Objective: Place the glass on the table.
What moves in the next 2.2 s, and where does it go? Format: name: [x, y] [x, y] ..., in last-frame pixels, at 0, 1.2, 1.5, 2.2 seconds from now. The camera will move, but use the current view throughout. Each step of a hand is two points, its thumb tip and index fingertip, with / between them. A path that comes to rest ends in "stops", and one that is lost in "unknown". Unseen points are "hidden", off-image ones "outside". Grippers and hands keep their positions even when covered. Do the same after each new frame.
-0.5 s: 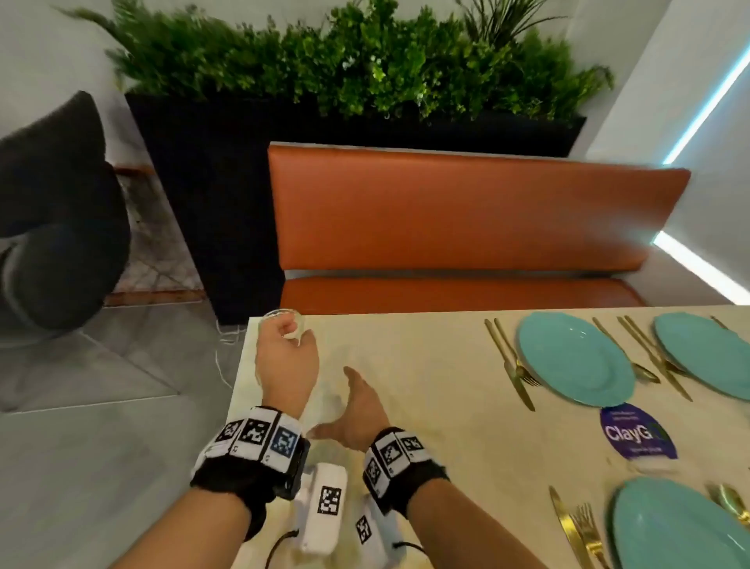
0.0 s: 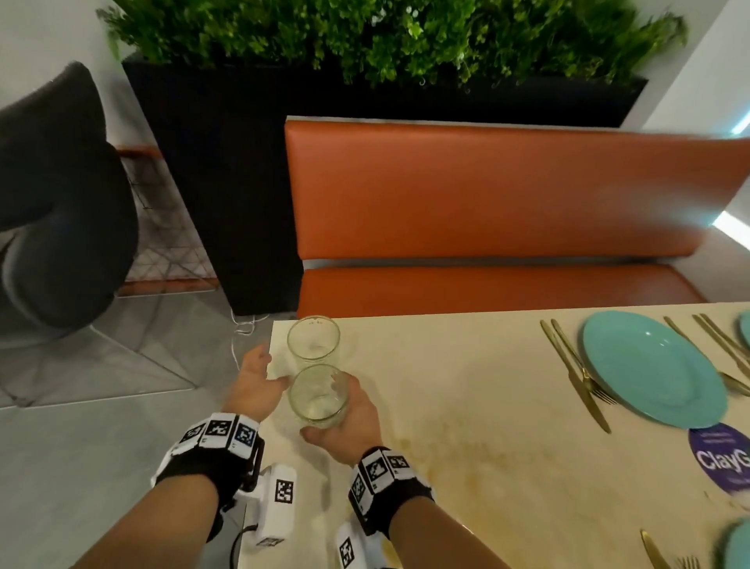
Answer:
clear drinking glass: [314, 341] [705, 390] outside [746, 470]
clear drinking glass: [320, 397] outside outside outside
left hand: [293, 378]/[267, 345] [706, 425]/[647, 364] outside/[686, 384] [745, 514]/[681, 435]
right hand: [302, 430]/[334, 375] outside outside outside

